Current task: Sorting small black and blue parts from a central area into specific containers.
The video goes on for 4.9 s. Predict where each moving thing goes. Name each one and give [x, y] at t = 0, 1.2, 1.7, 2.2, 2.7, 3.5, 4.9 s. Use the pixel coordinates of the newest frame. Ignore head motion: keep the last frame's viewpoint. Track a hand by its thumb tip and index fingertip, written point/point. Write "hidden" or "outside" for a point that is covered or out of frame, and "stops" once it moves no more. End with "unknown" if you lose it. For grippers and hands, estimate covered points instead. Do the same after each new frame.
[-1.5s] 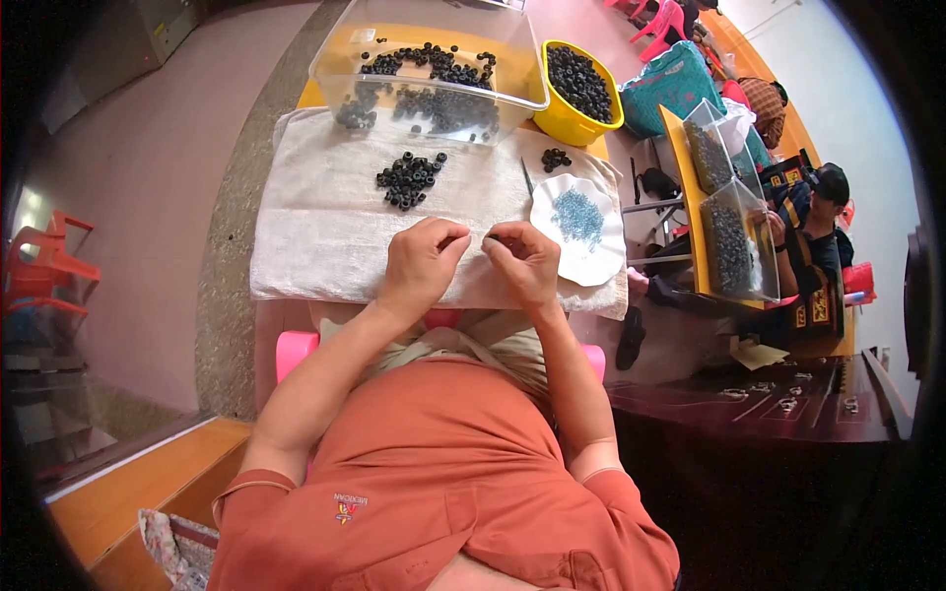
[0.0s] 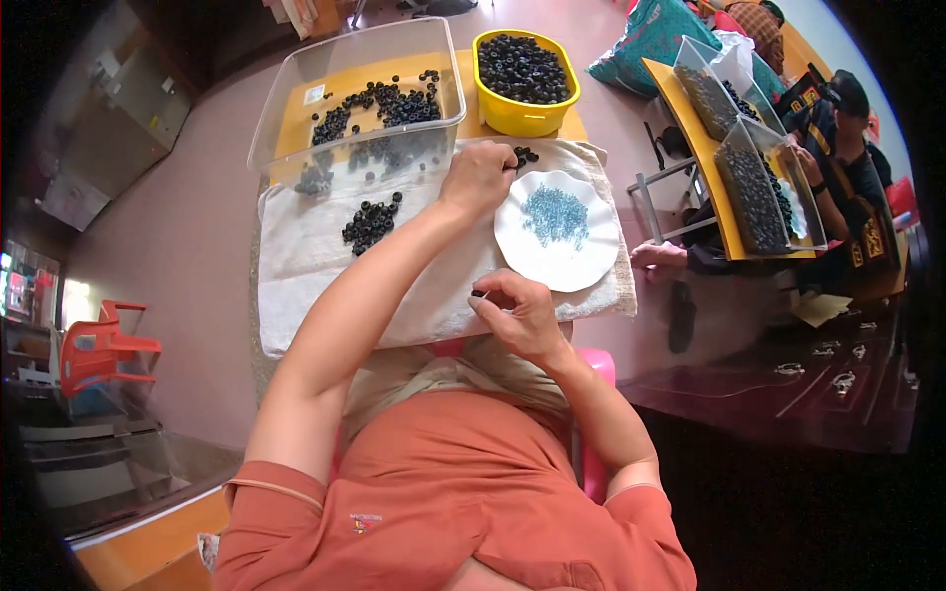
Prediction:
small black plastic ring: hidden hidden hidden [395, 196] [396, 221] [398, 265] [408, 275]
left hand: [509, 170]/[510, 163] [366, 215]/[363, 205] [406, 193]/[397, 185] [402, 203]/[396, 190] [397, 260]/[395, 252] [395, 272]/[395, 261] [398, 276]/[400, 264]
right hand: [477, 301]/[480, 292] [483, 292]/[480, 278] [478, 293]/[480, 283] [478, 295]/[480, 287] [476, 286]/[477, 278] [460, 275]/[449, 263] [422, 287]/[406, 265]

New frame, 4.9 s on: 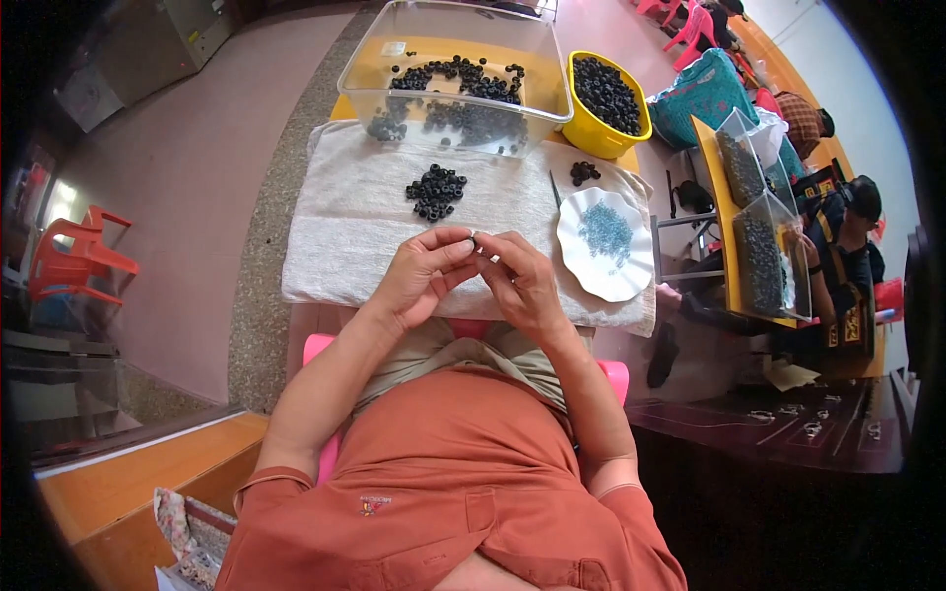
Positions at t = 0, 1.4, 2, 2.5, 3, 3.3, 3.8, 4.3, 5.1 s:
small black plastic ring: [476, 247] [479, 252] [482, 260] [484, 267] [489, 271] [492, 269] [479, 249] [483, 249] [471, 240]
left hand: [464, 245]/[468, 234] [472, 254]/[469, 244] [479, 266]/[471, 249] [481, 272]/[473, 254] [485, 274]/[478, 260] [488, 272]/[486, 265] [473, 252]/[476, 243] [475, 255]/[479, 239] [470, 249]/[470, 237]
right hand: [485, 262]/[480, 236] [485, 274]/[480, 247] [487, 280]/[475, 257] [487, 280]/[481, 262] [487, 282]/[486, 267] [485, 279]/[489, 266] [496, 269]/[499, 260] [496, 270]/[497, 258] [518, 256]/[517, 240]

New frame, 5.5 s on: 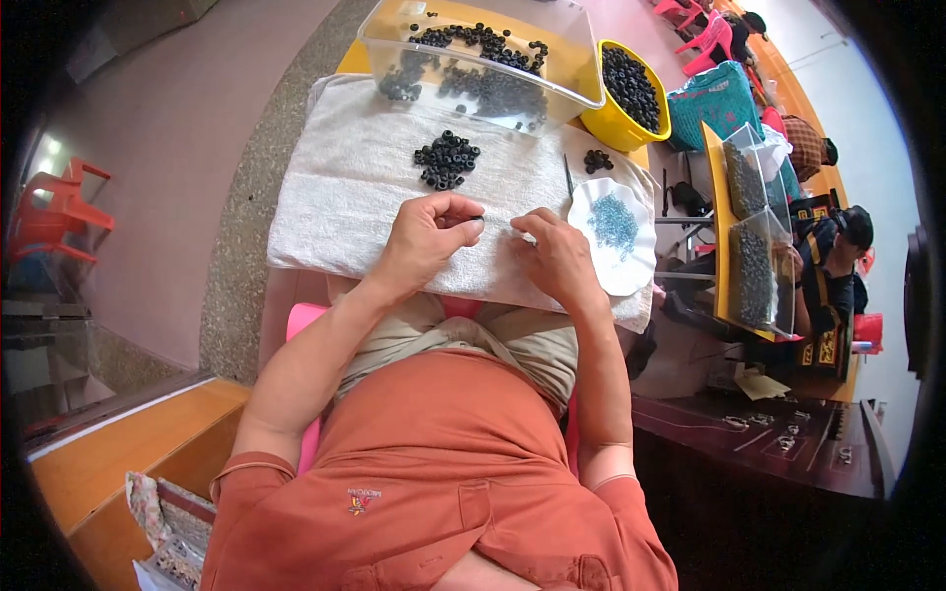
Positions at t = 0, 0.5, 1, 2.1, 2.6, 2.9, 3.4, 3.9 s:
small black plastic ring: [480, 219] [495, 240] [496, 241] [492, 240] [492, 242] stops
left hand: [480, 227]/[483, 213] [493, 250]/[492, 237] [492, 252]/[496, 239] [488, 247]/[491, 238] [489, 250]/[490, 238] [492, 256]/[496, 243] stops
right hand: [523, 241]/[520, 227] [507, 246]/[501, 233] [506, 253]/[505, 243] [501, 255]/[503, 241] [502, 255]/[503, 239] [507, 254]/[507, 243] [508, 260]/[511, 255] [509, 260]/[505, 245]

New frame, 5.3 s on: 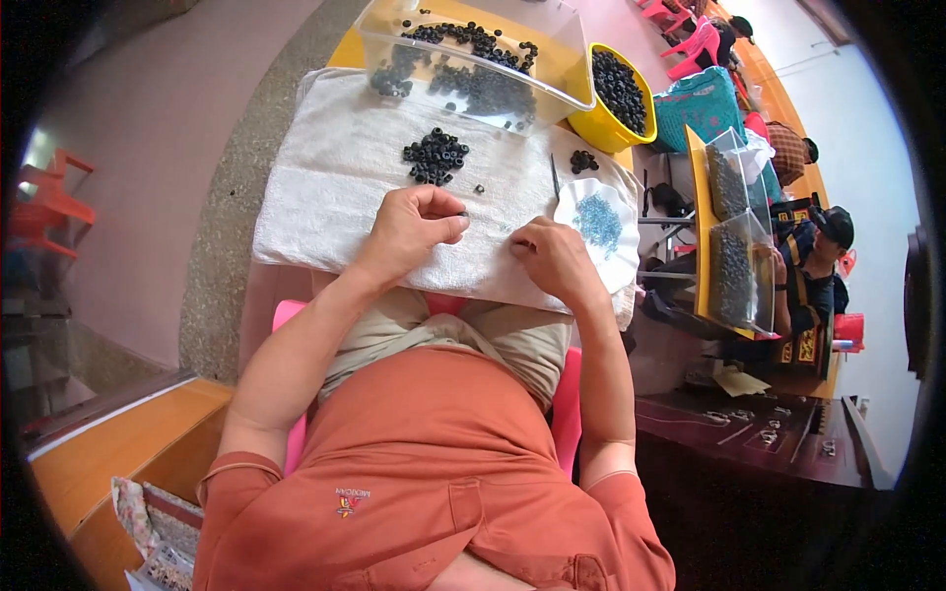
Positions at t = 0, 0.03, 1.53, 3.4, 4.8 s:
small black plastic ring: [464, 216] [465, 216] [491, 244] hidden [490, 233]
left hand: [465, 222]/[462, 213] [466, 223]/[462, 214] [482, 246]/[484, 237] [491, 258]/[493, 254] [479, 232]/[478, 226]
right hand: [522, 246]/[519, 238] [522, 247]/[518, 240] [495, 257]/[499, 252] [502, 257]/[498, 259] [517, 251]/[521, 243]

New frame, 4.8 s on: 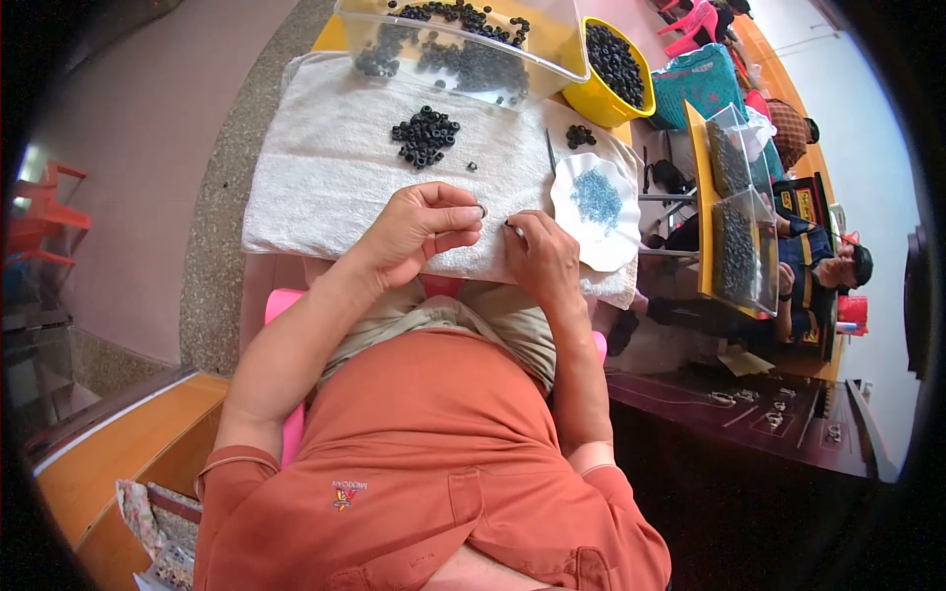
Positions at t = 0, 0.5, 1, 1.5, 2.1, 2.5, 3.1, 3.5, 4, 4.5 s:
small black plastic ring: [482, 211] [480, 213] [482, 214] [482, 216] [484, 217] [485, 218] [487, 221] [488, 224] [493, 238] [493, 238]
left hand: [471, 211]/[470, 204] [472, 212]/[470, 207] [473, 214]/[470, 209] [473, 215]/[472, 209] [475, 215]/[473, 212] [474, 218]/[474, 211] [477, 220]/[476, 214] [480, 225]/[479, 217] [487, 242]/[488, 234] [489, 242]/[488, 234]
right hand: [512, 230]/[516, 221] [519, 225]/[518, 209] [516, 226]/[515, 213] [519, 223]/[515, 210] [523, 223]/[519, 214] [527, 223]/[525, 215] [518, 228]/[521, 214] [519, 230]/[520, 217] [504, 248]/[505, 234] [500, 247]/[500, 235]

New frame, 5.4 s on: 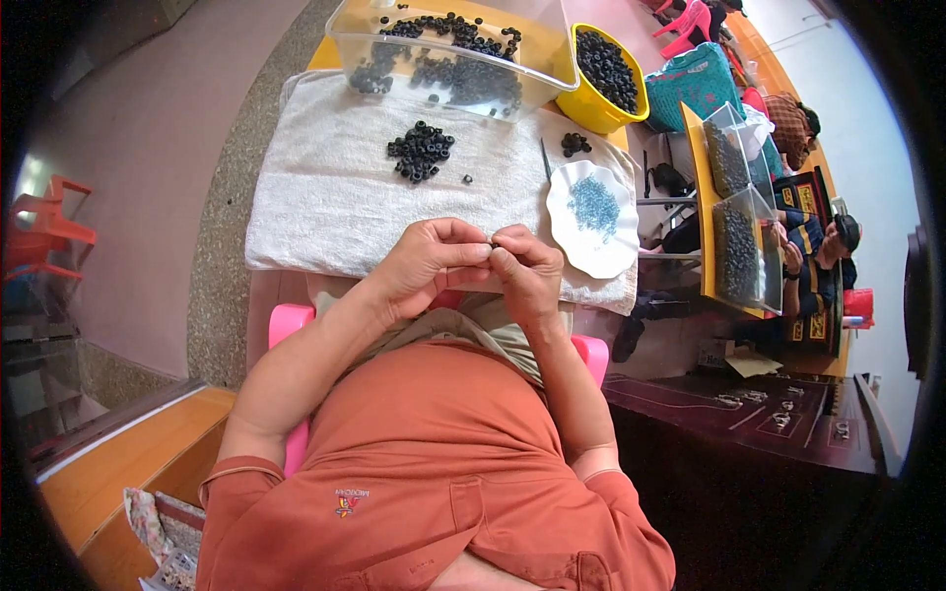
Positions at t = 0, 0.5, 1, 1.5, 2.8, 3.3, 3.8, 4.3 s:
right hand: [493, 253]/[491, 242] [486, 252]/[499, 228] [483, 253]/[498, 230] [484, 255]/[494, 238] [484, 258]/[495, 237] [617, 146]/[622, 128] [626, 123]/[626, 115] [604, 195]/[605, 185]

